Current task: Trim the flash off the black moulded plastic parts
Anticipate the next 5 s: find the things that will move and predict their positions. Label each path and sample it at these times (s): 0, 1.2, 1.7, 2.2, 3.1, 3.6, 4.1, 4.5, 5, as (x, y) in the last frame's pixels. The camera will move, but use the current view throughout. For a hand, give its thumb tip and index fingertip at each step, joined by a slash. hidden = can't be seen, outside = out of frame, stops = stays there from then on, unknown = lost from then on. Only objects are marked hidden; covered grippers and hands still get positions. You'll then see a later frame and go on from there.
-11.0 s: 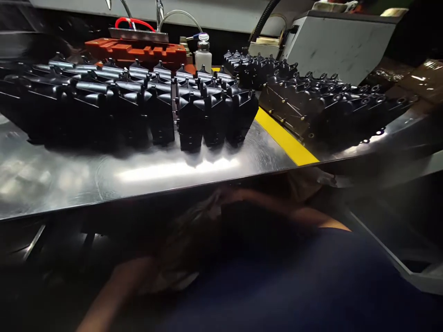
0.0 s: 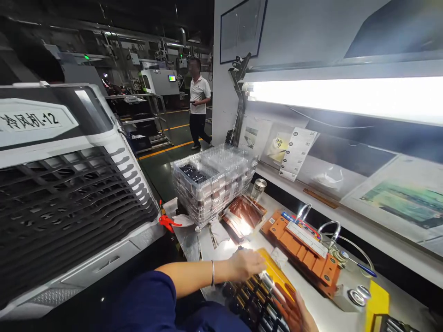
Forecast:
amber film sheet: (277, 279) (266, 245) (281, 252) (260, 252) (245, 213) (248, 210) stops
narrow amber film strip: hidden hidden hidden hidden (363, 320) (370, 310) (370, 309) (362, 300) (331, 264)
blue-handled valve lever: (368, 270) (368, 270) (368, 270) (368, 270) (368, 270) (368, 270) (375, 276) (368, 278) (362, 273)
left hand: (259, 271)/(267, 274) (245, 257)/(242, 254) (266, 253)/(265, 251) (265, 270)/(264, 275) (237, 213)/(235, 209) (360, 273)/(362, 279) (367, 276)/(369, 280) (353, 275)/(368, 284) (293, 235)/(292, 227)
right hand: (291, 289)/(283, 285) (273, 261)/(275, 259) (279, 259)/(281, 253) (267, 272)/(261, 269) (359, 327)/outside outside outside outside/(371, 331) (337, 291)/(328, 288)

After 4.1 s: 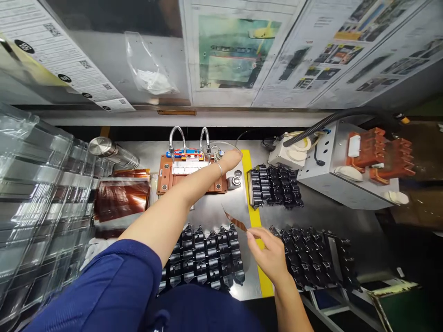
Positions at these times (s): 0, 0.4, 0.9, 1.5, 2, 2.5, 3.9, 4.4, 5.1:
narrow amber film strip: (235, 221) (228, 225) (196, 217) (184, 177) (188, 171) stops
black moulded plastic part: hidden hidden hidden hidden hidden hidden hidden (231, 251) (189, 181)
blue-handled valve lever: (239, 152) (236, 160) stops
left hand: (235, 157)/(238, 157) (228, 167)/(237, 163) (178, 180)/(175, 168) (170, 176)/(169, 178) (175, 172)/(168, 174) (174, 171)/(168, 172) (176, 172)/(168, 172) (166, 190)/(165, 191) (181, 188)/(185, 184)
right hand: (251, 233)/(247, 236) (244, 235)/(240, 239) (213, 232)/(207, 236) (205, 178)/(208, 179) (209, 176)/(210, 177) (209, 174)/(210, 175) (209, 173)/(210, 176) (228, 260)/(233, 253) (194, 191)/(191, 183)

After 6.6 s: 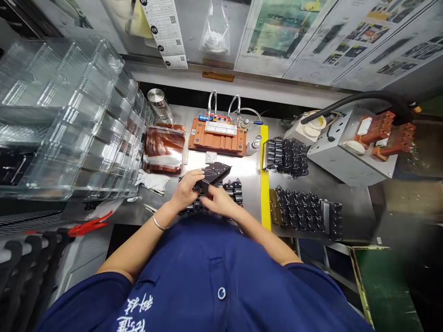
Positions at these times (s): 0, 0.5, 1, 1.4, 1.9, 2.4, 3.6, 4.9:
black moulded plastic part: (213, 175) (205, 186) (206, 192) (204, 192) (226, 195) (235, 194) (221, 180) (208, 195)
left hand: (196, 187)/(205, 179) (209, 199)/(190, 173) (212, 206)/(193, 181) (202, 204)/(190, 175) (191, 196)/(193, 184) (186, 200)/(191, 188) (144, 199)/(146, 198) (194, 223)/(190, 187)
right hand: (203, 198)/(202, 194) (216, 185)/(200, 202) (212, 194)/(195, 209) (219, 195)/(203, 202) (231, 208)/(224, 195) (228, 208)/(231, 194) (232, 180)/(218, 196) (215, 206)/(212, 199)

